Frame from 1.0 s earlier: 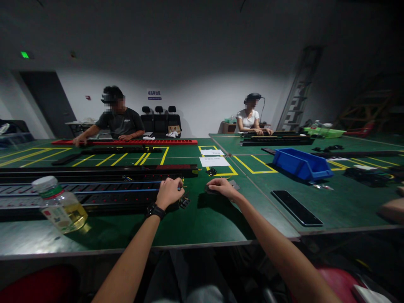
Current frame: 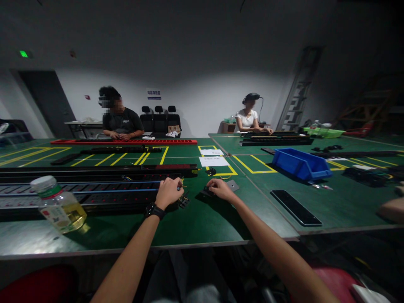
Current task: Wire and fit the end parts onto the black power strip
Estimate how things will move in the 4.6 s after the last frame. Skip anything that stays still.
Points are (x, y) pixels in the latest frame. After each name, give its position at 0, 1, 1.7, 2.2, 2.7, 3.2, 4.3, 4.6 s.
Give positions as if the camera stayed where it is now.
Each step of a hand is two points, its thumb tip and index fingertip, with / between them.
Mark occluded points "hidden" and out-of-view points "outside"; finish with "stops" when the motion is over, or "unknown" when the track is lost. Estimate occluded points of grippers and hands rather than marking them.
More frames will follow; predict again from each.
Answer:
black plastic module: (201, 191) (191, 192) (187, 195) stops

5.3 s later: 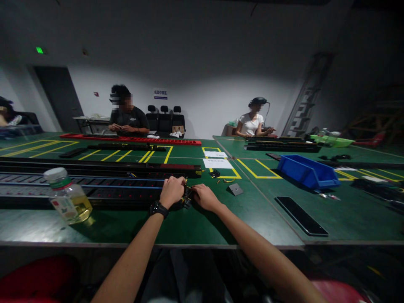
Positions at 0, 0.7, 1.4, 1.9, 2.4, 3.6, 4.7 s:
left hand: (181, 186)/(186, 184) (180, 185)/(186, 185) (180, 185)/(186, 185) (180, 185)/(185, 185) (179, 185)/(185, 184) (180, 184)/(184, 184) (190, 186)/(190, 184)
right hand: (195, 195)/(190, 192) (195, 195)/(189, 192) (196, 195)/(190, 190) (193, 195)/(187, 192) (193, 195)/(187, 192) (213, 185)/(213, 182) (197, 179)/(198, 183)

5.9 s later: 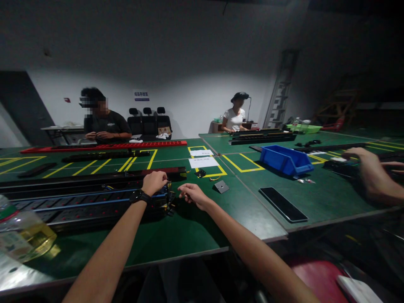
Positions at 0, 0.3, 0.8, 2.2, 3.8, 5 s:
black plastic end cap: hidden hidden hidden hidden (189, 187) (177, 187)
right hand: (179, 189)/(178, 191) (179, 190)/(178, 192) (177, 192)/(178, 194) (200, 182)/(199, 180) (194, 185)/(193, 178) (178, 193)/(173, 181)

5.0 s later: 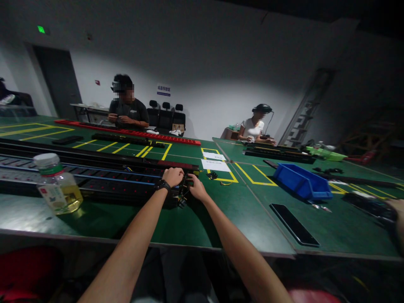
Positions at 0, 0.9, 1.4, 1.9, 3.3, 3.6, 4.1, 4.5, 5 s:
short yellow wire: (225, 184) (225, 184) (225, 184) (225, 184) (225, 184) (225, 184) (218, 180) (212, 176) (205, 171)
right hand: (188, 187)/(185, 175) (194, 184)/(190, 175) (195, 188)/(190, 184) (195, 188)/(190, 185) (195, 188)/(190, 185) (195, 188)/(190, 185) (209, 180)/(207, 175) (219, 183)/(216, 182) (206, 173)/(207, 170)

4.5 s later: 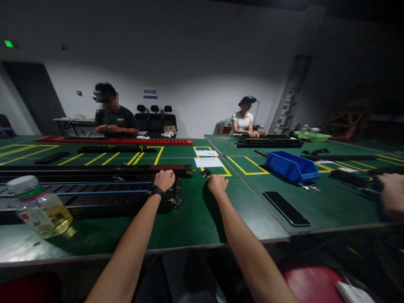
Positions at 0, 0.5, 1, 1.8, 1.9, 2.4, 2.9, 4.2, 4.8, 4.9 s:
round black connector: (206, 173) hidden hidden hidden hidden (206, 173) (201, 171) hidden (183, 202) (183, 201)
short yellow wire: (206, 174) (198, 171) (195, 171) (192, 173) (192, 173) (197, 176) stops
right hand: (213, 181)/(210, 180) (199, 173)/(200, 170) (198, 173)/(198, 170) (199, 171)/(197, 171) (198, 171)/(197, 171) (206, 176)/(207, 172) (203, 172)/(203, 174) unknown

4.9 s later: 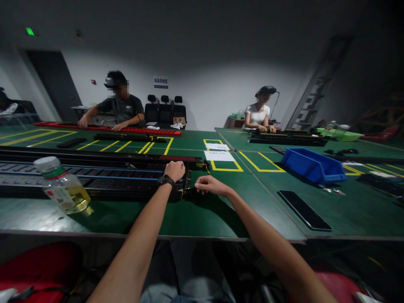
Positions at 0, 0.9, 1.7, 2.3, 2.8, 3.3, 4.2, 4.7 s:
right hand: (193, 187)/(197, 190) (210, 177)/(208, 177) (186, 189)/(182, 191) (189, 191)/(183, 189) (188, 193)/(181, 195) (187, 185)/(181, 187) (192, 177)/(190, 170) (187, 181)/(186, 176)

